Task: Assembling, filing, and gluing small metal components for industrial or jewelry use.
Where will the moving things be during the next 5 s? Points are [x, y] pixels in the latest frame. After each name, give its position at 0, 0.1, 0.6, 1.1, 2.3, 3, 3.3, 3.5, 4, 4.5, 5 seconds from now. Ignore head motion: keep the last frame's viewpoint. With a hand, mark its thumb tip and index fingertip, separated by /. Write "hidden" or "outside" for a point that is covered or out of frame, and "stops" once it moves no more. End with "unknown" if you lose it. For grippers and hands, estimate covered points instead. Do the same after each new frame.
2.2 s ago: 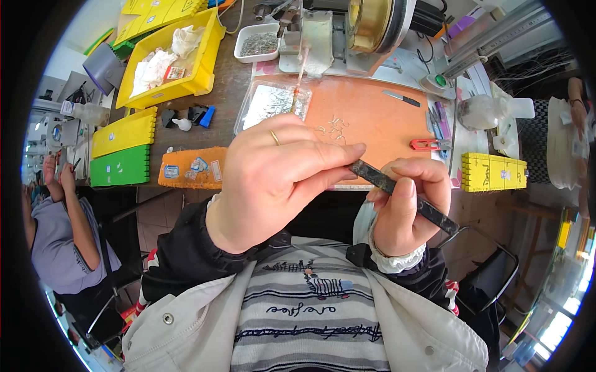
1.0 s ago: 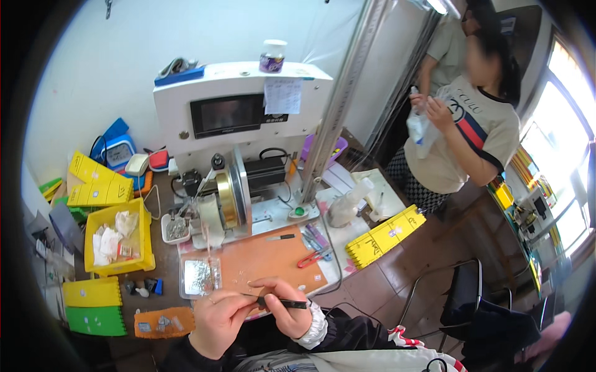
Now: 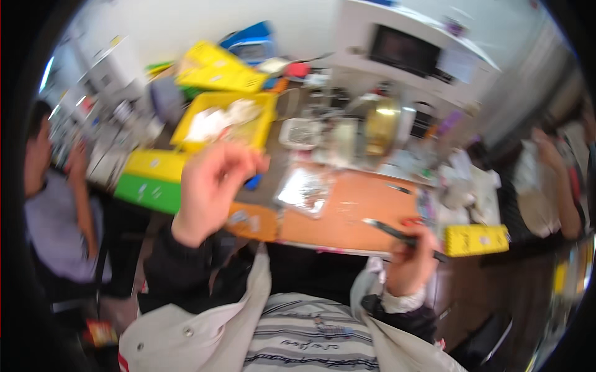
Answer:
black utility knife: [404, 238] [416, 235] [417, 225] [420, 216] [418, 188] [394, 162] [393, 131] [371, 109] [368, 121] [363, 116] [359, 113]
left hand: [242, 163]/[244, 163] [202, 122]/[202, 123] [221, 115]/[218, 114] [214, 122]/[206, 112] [324, 140]/[337, 133] [316, 146]/[315, 135] [325, 151]/[330, 138] [331, 155]/[336, 141] [332, 157]/[332, 139] [334, 154]/[331, 138] [331, 158]/[333, 140]
right hand: [427, 232]/[407, 232] [441, 230]/[422, 229] [444, 220]/[426, 221] [448, 213]/[427, 215] [444, 195]/[426, 190] [426, 165]/[411, 172] [412, 148]/[415, 146] [392, 128]/[402, 119] [376, 134]/[376, 123] [372, 131]/[373, 119] [369, 126]/[371, 117]

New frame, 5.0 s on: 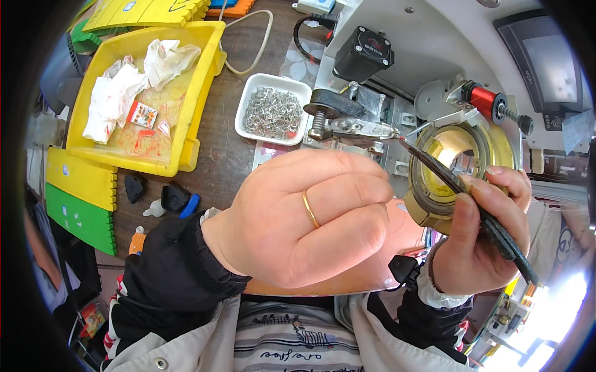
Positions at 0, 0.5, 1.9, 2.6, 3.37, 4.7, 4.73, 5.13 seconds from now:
black utility knife: [473, 204] [513, 251] [365, 245] stops
red thread snips: [416, 254] [416, 254] [407, 247] [394, 250] [439, 266] [394, 207] [394, 206] [392, 192]
left hand: [357, 228]/[376, 209] [353, 252]/[371, 235] [93, 73]/[96, 52] [378, 47]/[388, 21] outside [362, 129]/[357, 115] [370, 135]/[364, 120] [423, 135]/[417, 115]
right hand: [455, 195]/[473, 187] [517, 264]/[530, 258] [414, 253]/[413, 245] [411, 275]/[417, 261] [426, 265]/[439, 261] [412, 174]/[381, 212] [412, 173]/[381, 212] [412, 166]/[380, 203]

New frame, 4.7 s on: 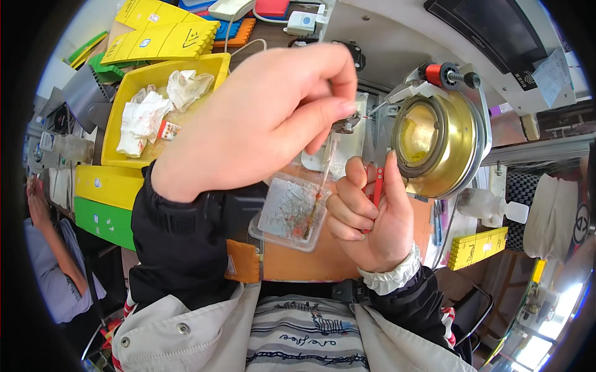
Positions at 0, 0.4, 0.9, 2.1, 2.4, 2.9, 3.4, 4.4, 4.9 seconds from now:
red thread snips: [379, 179] [374, 167] [365, 164] [432, 216] [433, 226] [431, 230] stops
small metal hook with red thread: [365, 116] hidden hidden hidden hidden hidden [349, 117] [372, 195] hidden
left hand: [336, 117]/[330, 108] [363, 105]/[358, 93] [360, 109]/[358, 99] [142, 94]/[141, 89] [133, 119]/[135, 114] [311, 165]/[321, 177] [304, 113]/[328, 130] [348, 191]/[355, 189] [334, 198]/[362, 187]
right hand: [392, 149]/[363, 181] [390, 143]/[360, 172] [382, 140]/[357, 174] [429, 230]/[435, 214] [422, 231]/[432, 209] [355, 138]/[337, 130] [363, 110]/[354, 112] [364, 185]/[363, 185] [392, 213]/[376, 205]

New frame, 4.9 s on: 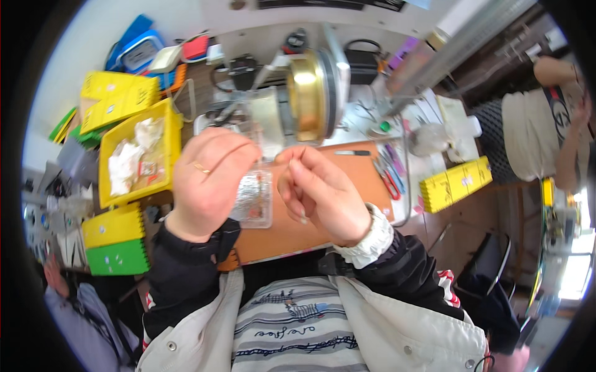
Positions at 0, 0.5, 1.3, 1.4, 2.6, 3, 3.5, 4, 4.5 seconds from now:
white needle-tip glue bottle: [466, 127] [465, 128] [492, 142] [508, 154] [341, 166] [339, 165] [341, 165] [345, 167] [346, 169]
left hand: [246, 165]/[254, 146] [256, 147]/[258, 143] [260, 161]/[256, 155] [258, 160]/[254, 153] [266, 177]/[260, 167] [268, 177]/[261, 166] [269, 177]/[262, 168] [269, 176]/[262, 168] [271, 176]/[265, 163]
right hand: [299, 162]/[288, 162] [470, 137]/[470, 135] [496, 138]/[491, 134] [518, 154]/[509, 142] [391, 206]/[365, 161] [389, 208]/[364, 159] [387, 207]/[367, 158] [397, 211]/[370, 163] [391, 215]/[371, 164]

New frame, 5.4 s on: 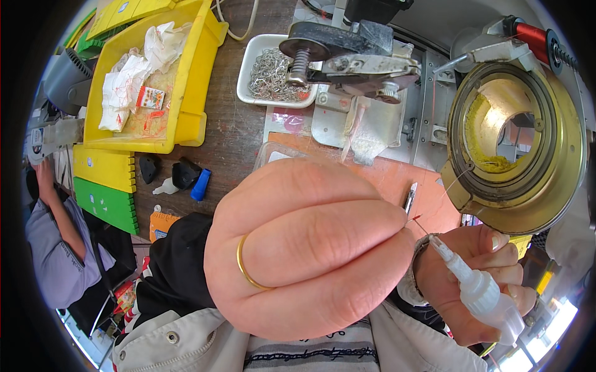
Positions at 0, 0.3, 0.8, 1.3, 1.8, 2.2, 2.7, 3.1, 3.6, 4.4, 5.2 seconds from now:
white needle-tip glue bottle: [485, 299] [485, 300] [489, 297] [500, 314] [501, 311] [504, 308] [524, 337] [351, 244] [348, 256] [349, 260] [347, 249]
purple lighter: [484, 216] [484, 216] [484, 216] [484, 216] [484, 216] [484, 216] [484, 216] [484, 216] [484, 216] [488, 205] [376, 296]
left hand: [377, 240]/[396, 241] [376, 242]/[396, 241] [366, 230]/[387, 238] [376, 233]/[379, 242] [373, 230]/[386, 237] [368, 228]/[391, 235] [359, 213]/[371, 214] [365, 181]/[370, 171] [358, 177]/[357, 170] [353, 175]/[355, 162] [372, 157]/[370, 140]
right hand: [482, 354]/[510, 295] [478, 353]/[503, 298] [486, 348]/[506, 294] [503, 340]/[492, 313] [505, 350]/[503, 311] [499, 359]/[517, 299] [522, 363]/[531, 327] [341, 270]/[386, 226] [372, 255]/[396, 222] [478, 208]/[488, 203] [396, 278]/[359, 301]

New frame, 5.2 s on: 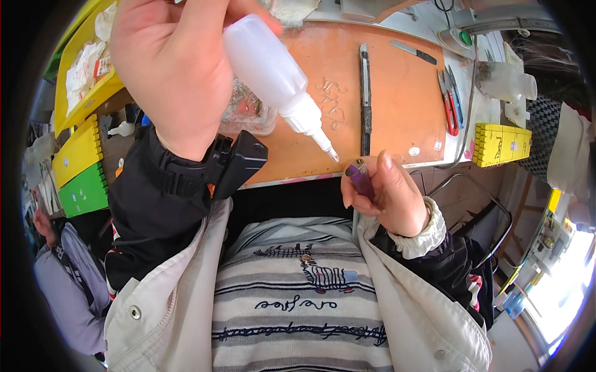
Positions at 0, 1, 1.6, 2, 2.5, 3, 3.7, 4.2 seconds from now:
white needle-tip glue bottle: [274, 76] [279, 77] [289, 67] [263, 82] [279, 72] [275, 74] [282, 73] [281, 73]
purple lighter: [361, 180] [341, 171] [345, 164] [333, 176] [339, 169] stops
right hand: [380, 152]/[349, 205] [327, 182]/[324, 190] [332, 176]/[333, 186] [322, 183]/[329, 199] [327, 180]/[342, 195] [326, 181]/[339, 194] [330, 179]/[340, 193] [330, 180]/[334, 191]

